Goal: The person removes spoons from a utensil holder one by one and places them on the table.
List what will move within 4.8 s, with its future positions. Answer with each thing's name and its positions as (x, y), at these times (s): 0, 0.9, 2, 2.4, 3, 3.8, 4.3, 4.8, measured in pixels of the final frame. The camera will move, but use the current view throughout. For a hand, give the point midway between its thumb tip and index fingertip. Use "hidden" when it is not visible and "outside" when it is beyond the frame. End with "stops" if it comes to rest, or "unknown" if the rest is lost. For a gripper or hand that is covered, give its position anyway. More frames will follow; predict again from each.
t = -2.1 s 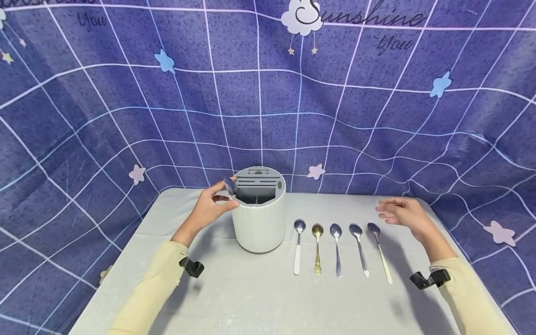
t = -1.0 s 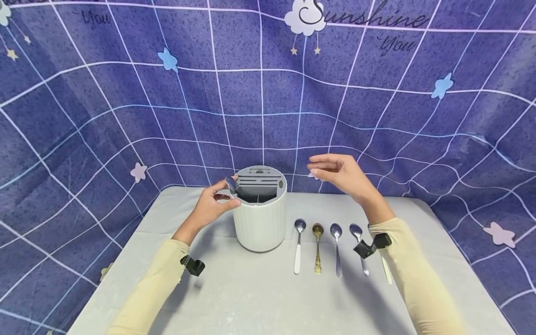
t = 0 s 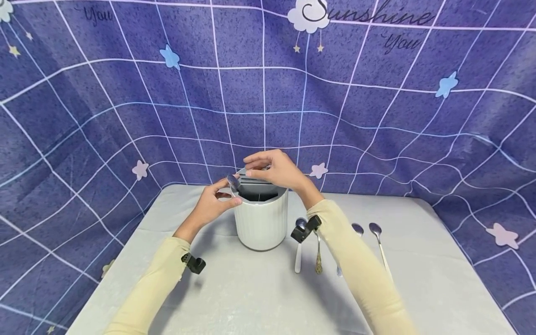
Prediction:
silver long-handled spoon: (235, 186) (234, 188) (244, 185) (247, 185) (251, 179) (252, 166) (254, 155) (266, 146)
right hand: (240, 168) (226, 177) (237, 179) (241, 178) (245, 168) (248, 145) (251, 134) (263, 123)

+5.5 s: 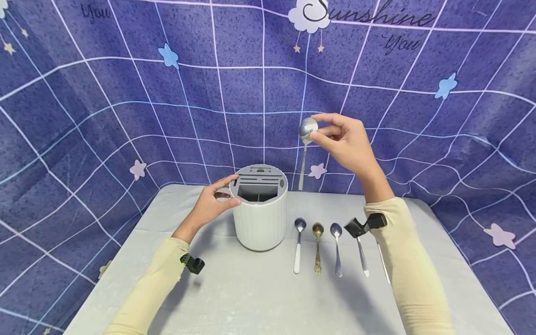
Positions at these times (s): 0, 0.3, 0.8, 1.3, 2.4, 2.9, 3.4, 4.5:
silver long-handled spoon: (305, 152) (320, 157) (346, 166) (366, 176) (402, 212) (404, 228) (402, 240) (400, 252)
right hand: (305, 128) (321, 134) (347, 144) (366, 156) (397, 186) (397, 201) (393, 213) (388, 223)

